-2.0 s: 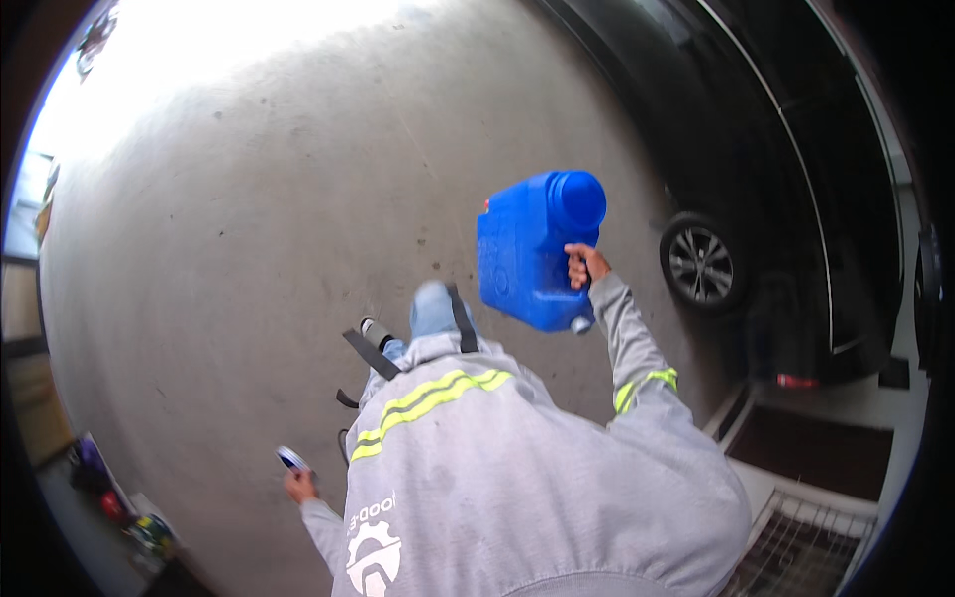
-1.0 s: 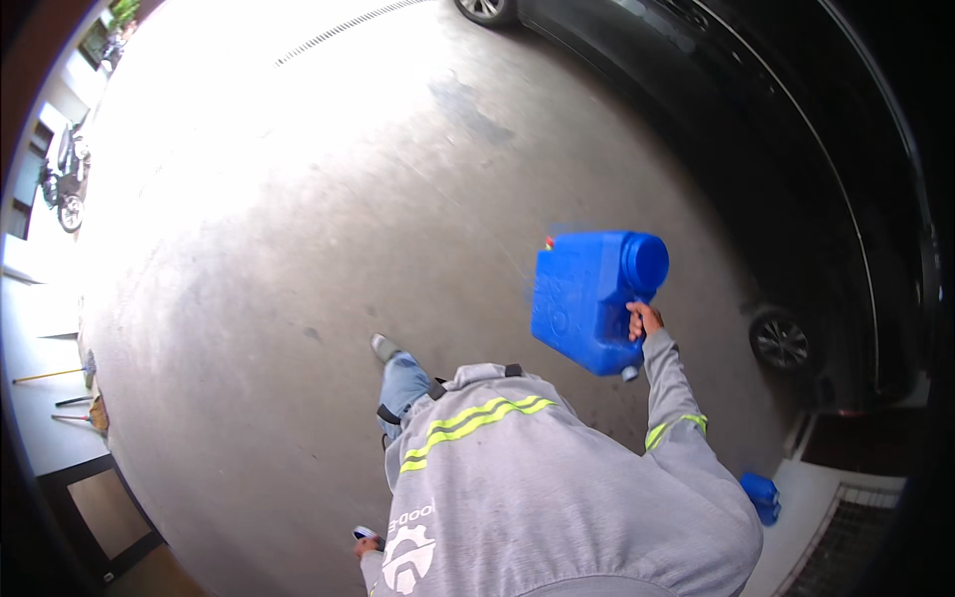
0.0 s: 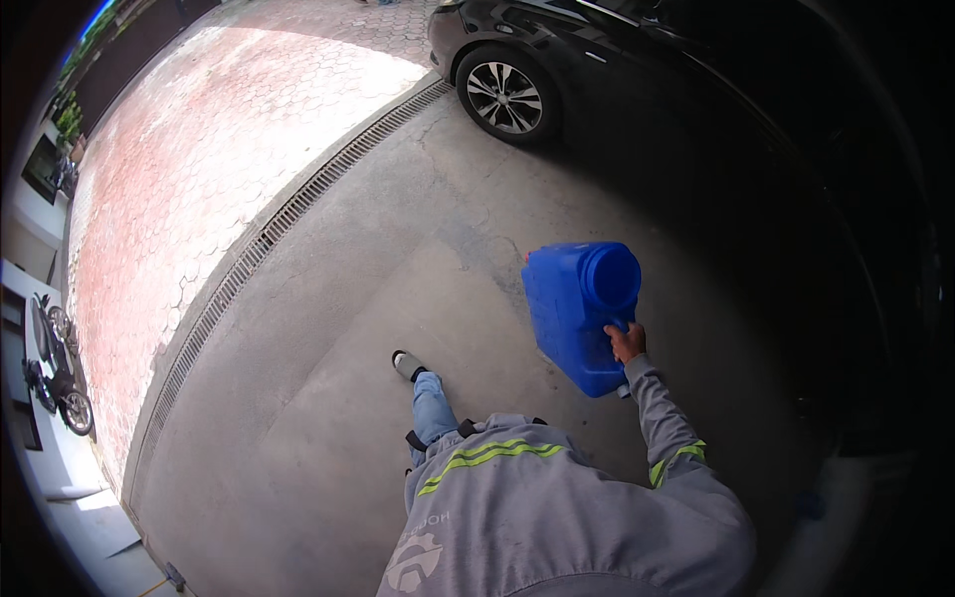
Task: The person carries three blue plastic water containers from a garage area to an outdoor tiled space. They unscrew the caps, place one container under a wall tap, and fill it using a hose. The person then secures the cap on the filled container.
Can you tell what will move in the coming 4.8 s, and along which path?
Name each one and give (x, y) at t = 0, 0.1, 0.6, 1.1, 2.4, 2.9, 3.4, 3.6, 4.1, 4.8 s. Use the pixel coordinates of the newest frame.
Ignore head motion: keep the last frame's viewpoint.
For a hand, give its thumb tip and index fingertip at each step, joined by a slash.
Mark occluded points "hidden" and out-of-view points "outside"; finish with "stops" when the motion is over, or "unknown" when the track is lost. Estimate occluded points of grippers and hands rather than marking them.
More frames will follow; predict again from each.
blue plastic water container: (579, 313) (547, 272) (419, 141) (381, 98) outside outside outside outside outside outside
round blue container cap: (340, 542) (337, 526) (181, 243) hidden (339, 7) (362, 6) outside outside outside outside
left hand: (398, 547)/(393, 548) (349, 514)/(344, 515) (190, 257)/(186, 260) (266, 201)/(262, 203) (338, 10)/(336, 10) (365, 6)/(362, 7) outside outside outside outside
right hand: (605, 326)/(613, 336) (569, 285)/(581, 296) (426, 139)/(438, 142) (380, 89)/(388, 93) outside outside outside outside outside outside

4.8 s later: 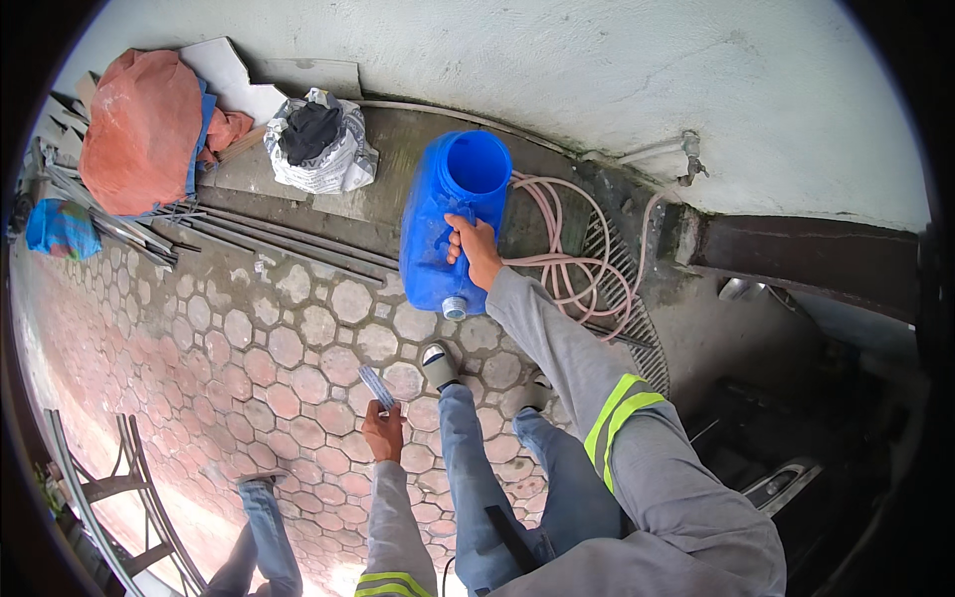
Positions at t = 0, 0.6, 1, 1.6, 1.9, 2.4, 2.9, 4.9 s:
blue plastic water container: (452, 224) (423, 166) (416, 173) stops
round blue container cap: (378, 388) (368, 398) (435, 333) (529, 303) (549, 280) (528, 172) (523, 178) (567, 201)
pink garden hose: (575, 261) (575, 261) (575, 261) (527, 246) (517, 236) (558, 252) (574, 257) (574, 259)
left hand: (397, 405)/(390, 412) (390, 414)/(382, 423) (454, 351)/(439, 349) (538, 310)/(540, 305) (550, 293)/(550, 280) (526, 180)/(516, 171) (513, 199)/(515, 189) (713, 146)/(703, 144)
right hand: (447, 220)/(455, 228) (445, 172)/(435, 173) (573, 278)/(571, 275) (559, 193)/(556, 174) (547, 190)/(551, 180) (604, 220)/(609, 227) (612, 229)/(614, 233) (612, 247)/(617, 252)

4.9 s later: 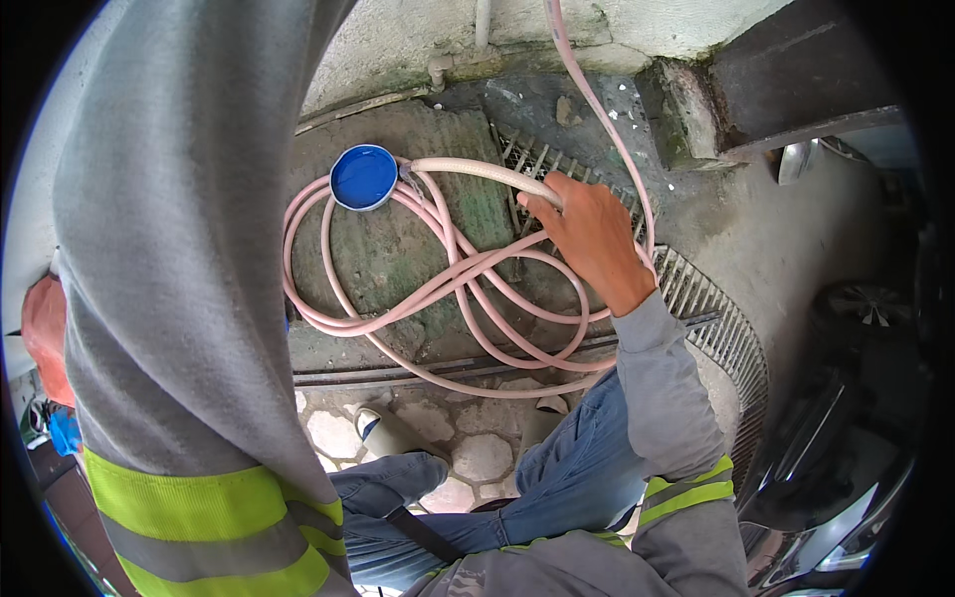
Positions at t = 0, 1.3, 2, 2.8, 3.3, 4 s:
round blue container cap: (364, 176) (369, 147) (407, 179) (410, 174) (422, 171) (409, 154)
left hand: outside (353, 129)/(347, 127) (415, 161)/(380, 145) (437, 202)/(437, 177) (451, 203)/(418, 151) (388, 146)/(390, 146)
right hand: (525, 202)/(551, 204) (490, 172)/(516, 177) (529, 182)/(548, 183) (530, 183)/(549, 186) (518, 189)/(536, 190) (510, 165)/(535, 170)

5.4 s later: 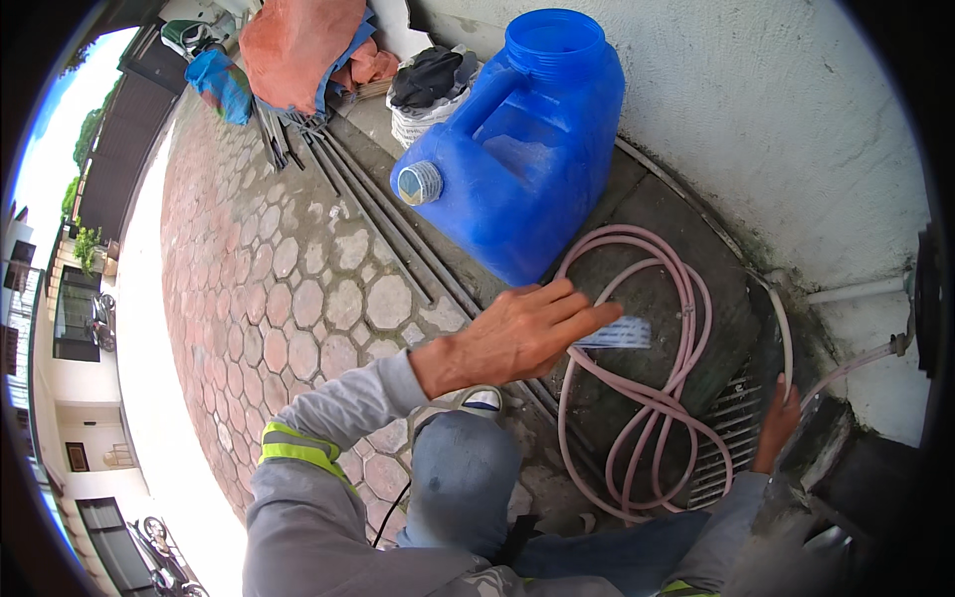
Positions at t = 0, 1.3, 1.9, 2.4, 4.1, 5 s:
blue plastic water container: (518, 149) (556, 173) (726, 219) (716, 200) (680, 152) (695, 148)
round blue container cap: (613, 333) (402, 249) stops
pink garden hose: (645, 381) (689, 403) (744, 449) (738, 456) (698, 395) (692, 374)
left hand: (554, 330)/(597, 309) (585, 143)/(556, 121) (782, 233)/(771, 211) (764, 211)/(759, 187) (738, 117)/(701, 80) (744, 86)/(708, 94)
right hand: (784, 378)/(780, 393) (815, 410)/(808, 427) (860, 423)/(848, 438) (822, 435)/(815, 453) (812, 183)/(823, 191) (843, 130)/(856, 143)

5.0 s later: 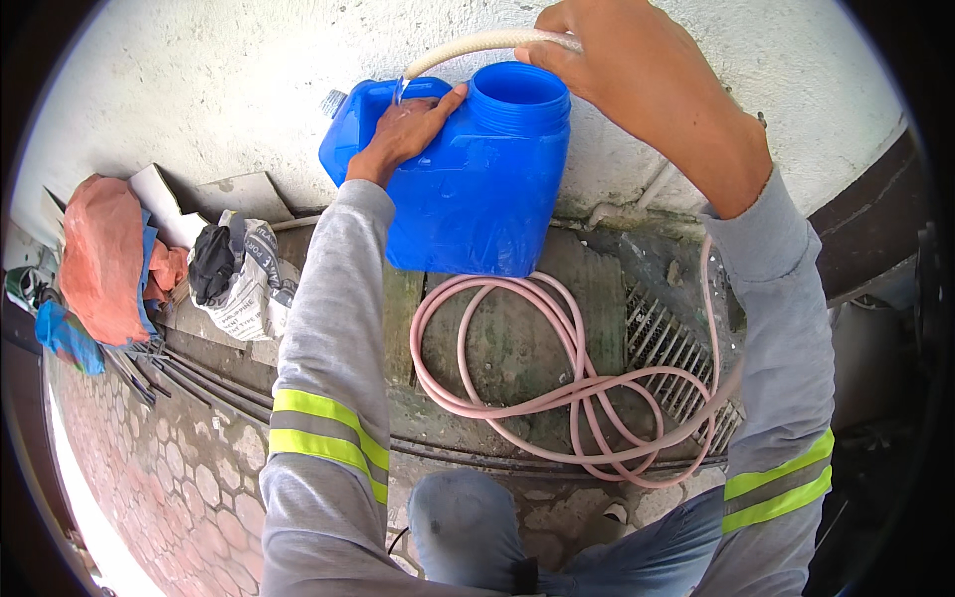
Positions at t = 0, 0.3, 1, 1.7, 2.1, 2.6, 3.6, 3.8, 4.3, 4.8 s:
blue plastic water container: (455, 172) (454, 176) (469, 181) (454, 174) (453, 166) (457, 172) (483, 251) (488, 284) (485, 288) (496, 295)
pink garden hose: (552, 385) (561, 381) (607, 374) (647, 383) (643, 371) (613, 394) (609, 391) (620, 399) (633, 398) (652, 400)
left hand: (458, 91)/(436, 119) (451, 104)/(424, 120) (480, 144)/(443, 130) (512, 289)/(527, 257) (578, 161)/(566, 137) (484, 204)/(508, 180) (419, 280)/(378, 220) (439, 369)/(438, 333) (473, 254)/(443, 217) (578, 265)/(571, 236)
right hand: (546, 61)/(571, 59) (563, 98)/(583, 88) (710, 204)/(717, 205) (709, 286)/(713, 275) (729, 229)/(731, 228) (665, 218)/(668, 208) (647, 192)/(655, 182) (645, 251)/(655, 225) (647, 259)/(664, 259) (692, 289)/(702, 292)

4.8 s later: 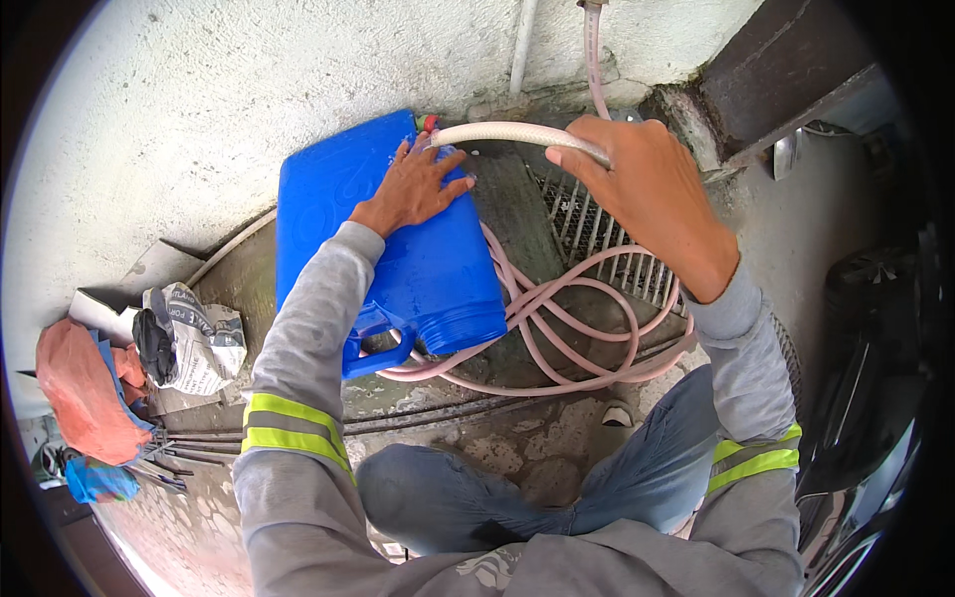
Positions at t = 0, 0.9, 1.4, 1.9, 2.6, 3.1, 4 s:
blue plastic water container: (395, 246) (389, 253) (366, 234) (291, 220) (325, 290) (268, 214) (268, 279)
pink garden hose: (567, 310) (602, 293) (639, 302) (659, 296) (633, 304) (584, 308) (594, 297)
left hand: (458, 182)/(445, 155) (419, 382)/(417, 361) (360, 325)/(357, 277) (337, 153)/(307, 117) (462, 205)/(433, 188) (391, 167)/(387, 165) (272, 110)/(236, 121)
right hand: (566, 161)/(588, 160) (619, 226)/(637, 222) (666, 194)/(664, 185) (662, 144)/(663, 126) (625, 162)/(627, 164) (609, 182)/(608, 179) (602, 169)/(609, 170)

